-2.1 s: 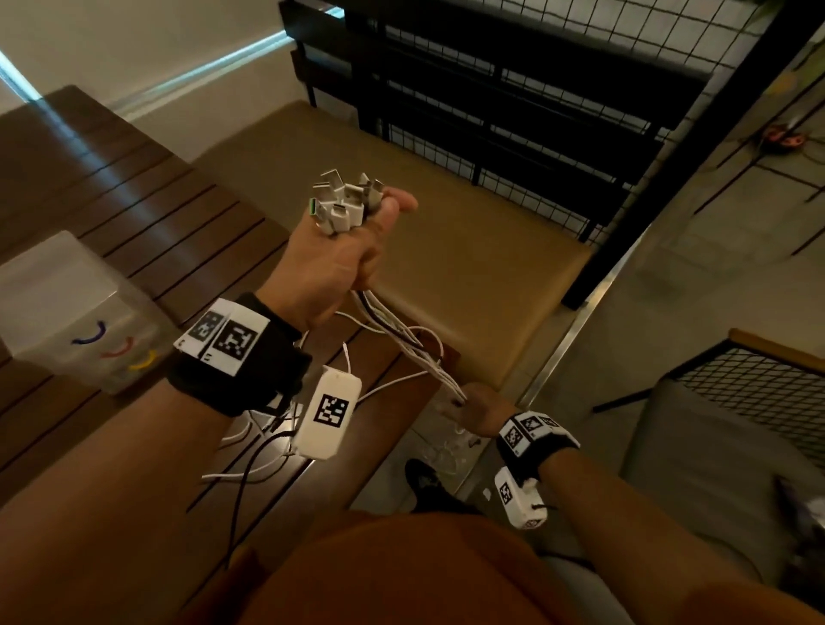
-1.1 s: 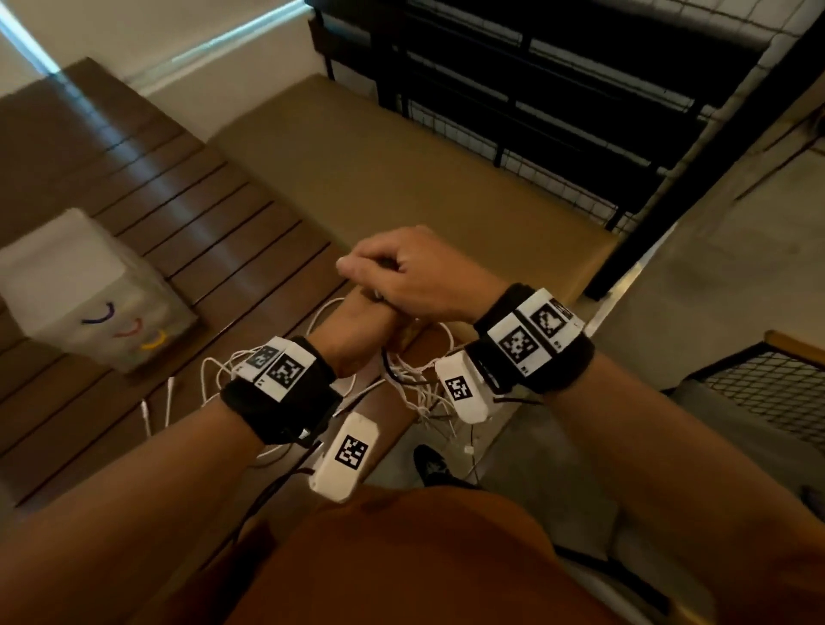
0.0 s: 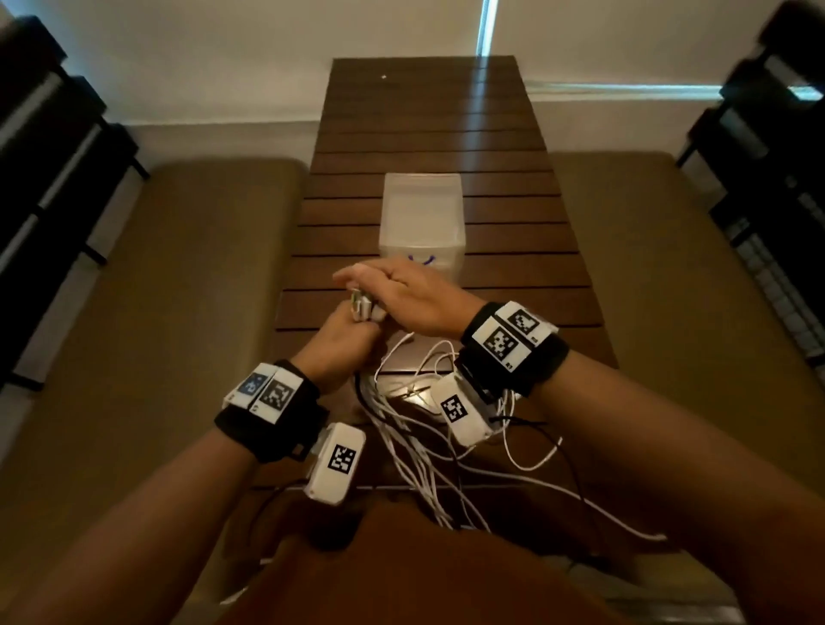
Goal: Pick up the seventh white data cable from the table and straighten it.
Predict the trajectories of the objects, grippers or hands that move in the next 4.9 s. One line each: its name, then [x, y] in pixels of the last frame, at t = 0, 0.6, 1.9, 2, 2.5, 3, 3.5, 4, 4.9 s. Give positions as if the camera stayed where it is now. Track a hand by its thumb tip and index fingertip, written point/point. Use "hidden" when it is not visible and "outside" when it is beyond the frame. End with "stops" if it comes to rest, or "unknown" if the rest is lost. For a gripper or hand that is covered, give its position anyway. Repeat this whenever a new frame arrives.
bundle of data cables: [384, 419] [344, 435] [383, 430] [377, 411] [381, 406] [393, 390] [390, 394] [384, 411] [404, 420]
white data cable: [436, 350] [372, 376] [389, 378] [405, 365] [450, 325] [461, 265] [443, 274] [521, 185] [474, 360]
left hand: [396, 324]/[397, 325] [323, 343]/[343, 353] [390, 314]/[393, 331] [362, 278]/[369, 311] [359, 237]/[384, 280] [399, 258]/[411, 276] [412, 275]/[416, 286] [412, 280]/[409, 303] [453, 311]/[454, 320]
right hand: [355, 265]/[338, 290] [388, 373]/[405, 373] [382, 373]/[392, 394] [399, 382]/[416, 405] [445, 279]/[462, 300] [412, 238]/[394, 238] [444, 252]/[428, 228] [559, 159]/[545, 151] [474, 322]/[450, 329]

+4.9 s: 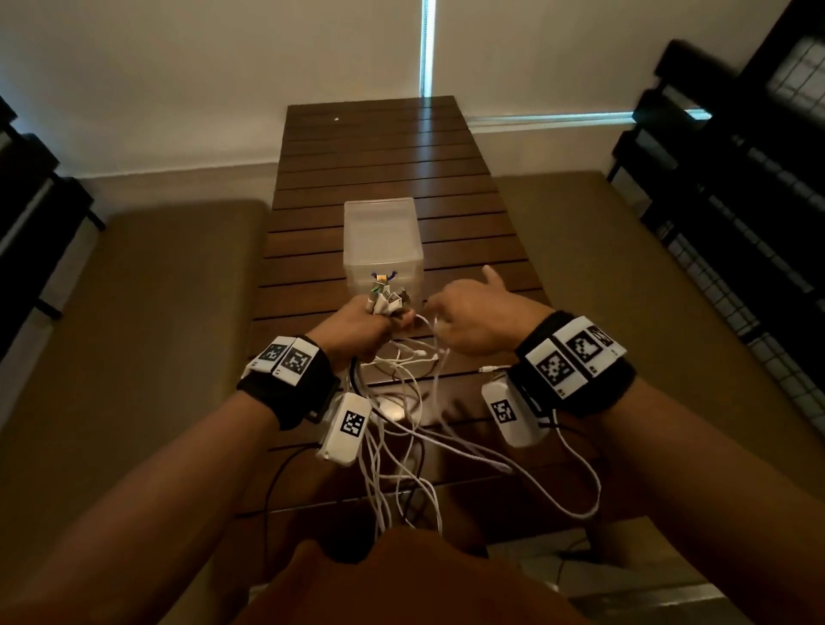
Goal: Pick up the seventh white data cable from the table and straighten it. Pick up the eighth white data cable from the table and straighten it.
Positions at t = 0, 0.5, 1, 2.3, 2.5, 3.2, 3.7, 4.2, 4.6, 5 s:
bundle of data cables: [380, 419] [381, 412] [441, 410] [693, 486] [703, 491] [687, 440] [660, 465] [579, 483] [464, 427] [394, 419]
white data cable: [438, 354] [499, 271] [672, 452] [728, 550] [674, 578] hidden hidden hidden hidden hidden
left hand: [415, 313]/[417, 322] [426, 323]/[415, 330] [516, 333]/[521, 349] outside outside outside/[823, 380] outside [663, 421]/[643, 425] [486, 346]/[495, 342] [426, 338]/[420, 338]
right hand: [434, 319]/[414, 329] [516, 249]/[510, 274] [780, 423]/[761, 442] [691, 606]/[678, 594] outside/[672, 624] [640, 484]/[655, 508] [616, 597]/[627, 594] [675, 358]/[651, 354] [440, 284]/[437, 331] [368, 267]/[350, 309]

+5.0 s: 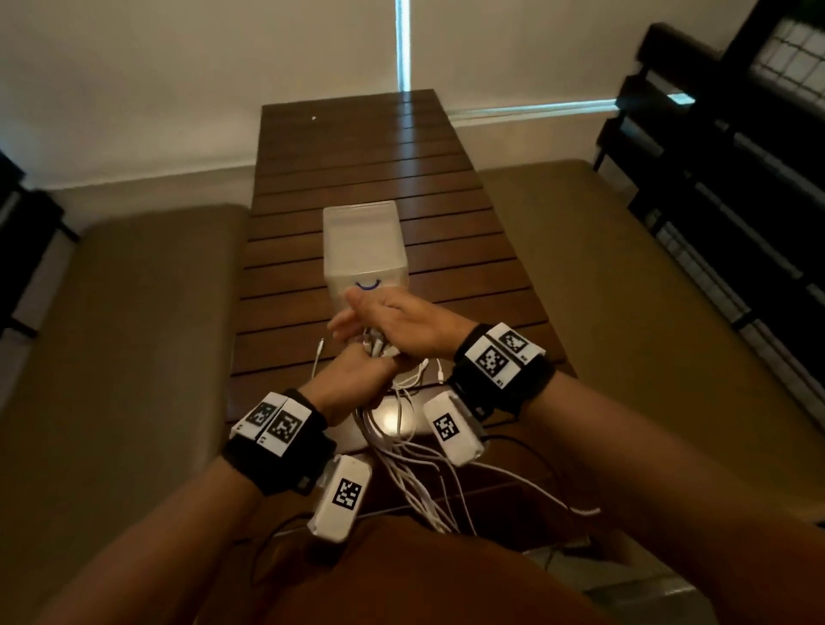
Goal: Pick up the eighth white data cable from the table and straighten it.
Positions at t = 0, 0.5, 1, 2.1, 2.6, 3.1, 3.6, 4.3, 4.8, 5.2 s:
bundle of data cables: [380, 445] [367, 436] [377, 443] [373, 404] [386, 430] [372, 445] [364, 446] [386, 445] [417, 447] [455, 450]
white data cable: [535, 487] [575, 520] [563, 528] [455, 440] [408, 330] [500, 296] [481, 245] [475, 299] [559, 455] [569, 500]
left hand: [412, 355]/[404, 357] [367, 337]/[365, 362] [384, 369]/[363, 367] [343, 295]/[351, 329] [397, 325]/[410, 326] [376, 338]/[383, 352] [361, 340]/[362, 355] [408, 339]/[405, 353] [454, 346]/[468, 352] [495, 340]/[506, 357]
right hand: [346, 285]/[329, 330] [496, 383]/[499, 375] [466, 353]/[468, 356] [434, 346]/[441, 369] [422, 306]/[415, 327] [505, 255]/[484, 252] [493, 237]/[477, 245] [475, 294]/[475, 245] [554, 353]/[541, 363] [600, 402]/[594, 409]

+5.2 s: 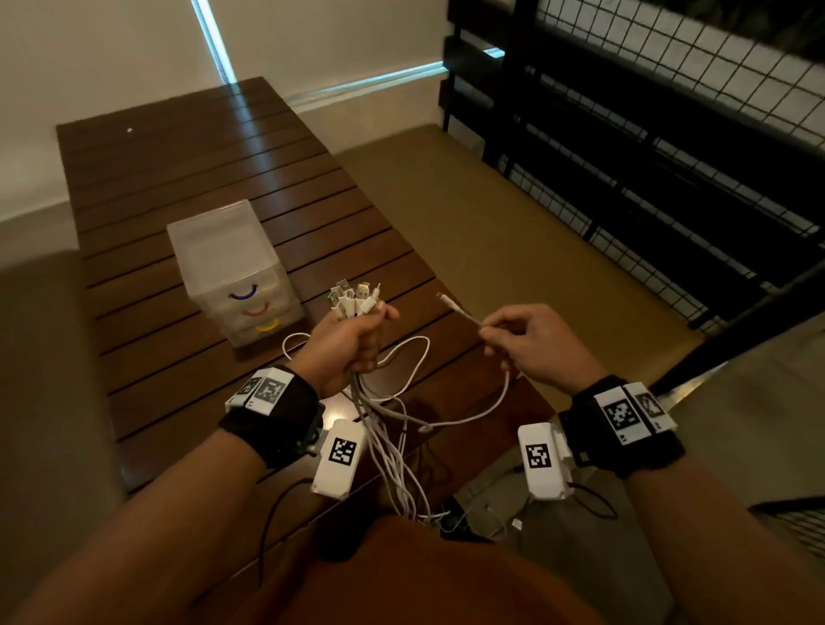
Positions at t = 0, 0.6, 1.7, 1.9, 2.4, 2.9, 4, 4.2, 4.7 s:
bundle of data cables: [374, 419] [498, 376] [633, 382] [684, 353] [688, 356] [552, 409] [284, 470] [269, 478] [272, 479]
white data cable: [415, 348] [415, 348] [415, 348] [415, 348] [415, 348] [415, 348] [289, 354] [282, 351] [281, 375]
left hand: [380, 305]/[394, 317] [526, 286]/[528, 312] [644, 402]/[618, 377] [710, 361]/[700, 353] [683, 370]/[684, 354] [600, 394]/[606, 394] [242, 386]/[261, 394] [228, 398]/[250, 404] [243, 400]/[256, 406]
right hand: [483, 328]/[480, 336] [474, 405]/[469, 385] [636, 385]/[626, 375] [666, 383]/[680, 395] [611, 487]/[612, 477] [606, 296]/[580, 306] [328, 364]/[318, 367] [323, 371]/[314, 376] [312, 343]/[313, 350]

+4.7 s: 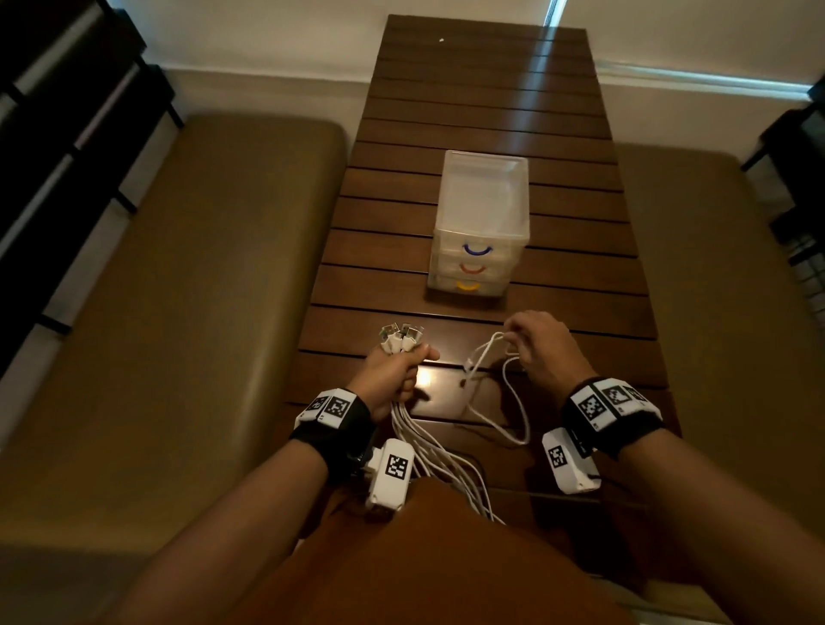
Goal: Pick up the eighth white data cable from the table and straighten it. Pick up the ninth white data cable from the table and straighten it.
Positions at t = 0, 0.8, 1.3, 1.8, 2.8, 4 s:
bundle of data cables: [410, 428] [440, 412] [472, 382] [515, 367] [694, 486] [666, 491]
white data cable: [503, 367] [539, 386] [775, 367] outside outside outside
left hand: [425, 345]/[433, 358] [443, 310]/[451, 320] [452, 255]/[472, 260] [514, 227]/[532, 234] [821, 366]/outside [791, 455]/[777, 458]
right hand: [508, 333]/[505, 339] [537, 374]/[533, 371] outside/[799, 376] [748, 427]/[764, 417] outside [799, 599]/[792, 609]

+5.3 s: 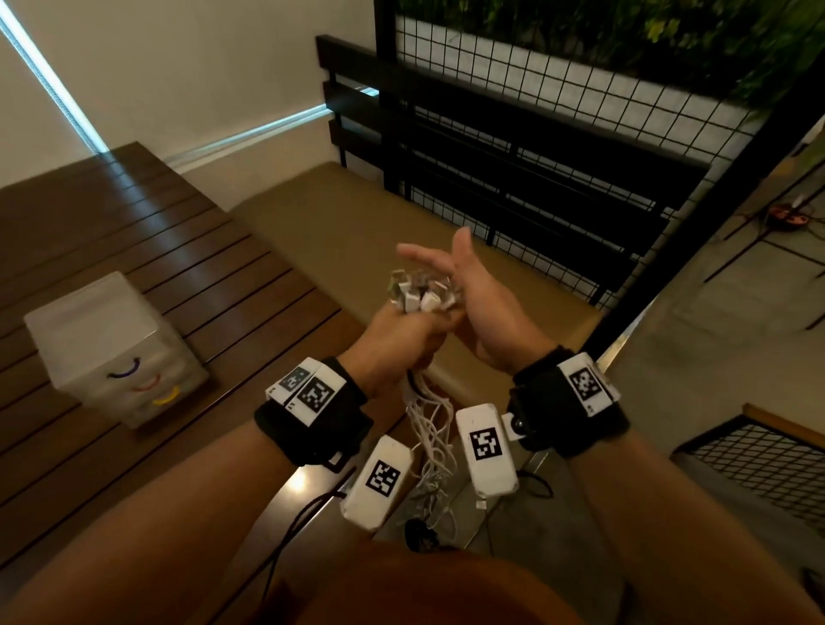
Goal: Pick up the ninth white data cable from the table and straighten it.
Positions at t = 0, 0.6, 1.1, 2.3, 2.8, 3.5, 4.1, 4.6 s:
bundle of data cables: [423, 393] [376, 345] [460, 369] [418, 249] [478, 413] [372, 360] [266, 327] [212, 323]
left hand: [455, 317]/[447, 322] [326, 226]/[326, 255] [451, 392]/[450, 359] [426, 210]/[420, 210] [509, 373]/[507, 380] [373, 243]/[385, 270] [258, 273]/[271, 293] [214, 322]/[229, 362]
right hand: [462, 232]/[395, 257] [436, 411]/[454, 424] [432, 360]/[446, 375] [510, 462]/[508, 442] [530, 335]/[517, 323] [402, 321]/[392, 316] [263, 341]/[260, 344] [178, 335]/[210, 357]

